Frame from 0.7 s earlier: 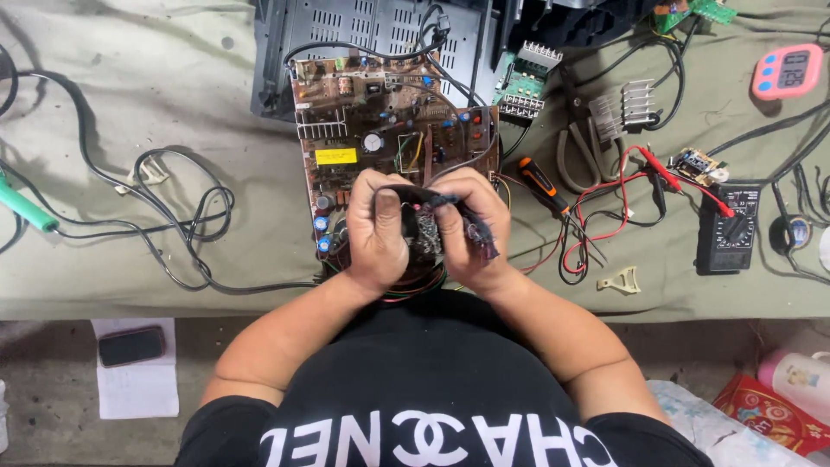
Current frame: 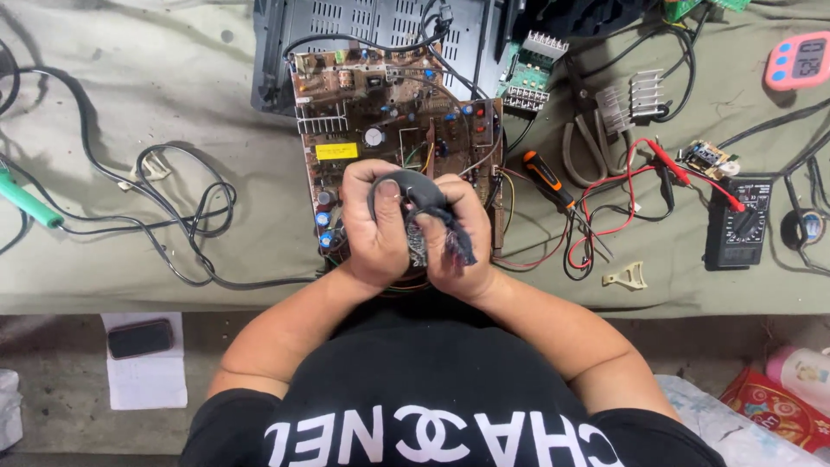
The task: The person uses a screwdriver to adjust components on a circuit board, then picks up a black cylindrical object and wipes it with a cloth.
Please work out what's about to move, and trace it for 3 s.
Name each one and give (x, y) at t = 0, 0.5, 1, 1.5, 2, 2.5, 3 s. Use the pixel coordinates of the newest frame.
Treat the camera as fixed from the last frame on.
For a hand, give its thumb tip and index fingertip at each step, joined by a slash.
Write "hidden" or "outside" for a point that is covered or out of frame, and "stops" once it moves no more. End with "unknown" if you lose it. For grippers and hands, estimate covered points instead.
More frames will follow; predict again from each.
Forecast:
dark gray rubber anode cap: (412, 198) (406, 194) (421, 215) (412, 204) (433, 198) (401, 192) (425, 184)
dark patterned cloth: (454, 241) (446, 246) (482, 239) (472, 236) (489, 224) (499, 215) (485, 198)
left hand: (381, 187)/(393, 176) (377, 179)/(393, 157) (403, 207)/(413, 177) (390, 187)/(404, 179) (410, 177)/(429, 182) (389, 163)/(405, 174) (423, 189)/(412, 179)
right hand: (425, 214)/(428, 210) (422, 218)/(428, 222) (444, 209)/(437, 223) (428, 225)/(435, 225) (442, 207)/(449, 214) (457, 202)/(456, 205) (447, 176)/(447, 175)

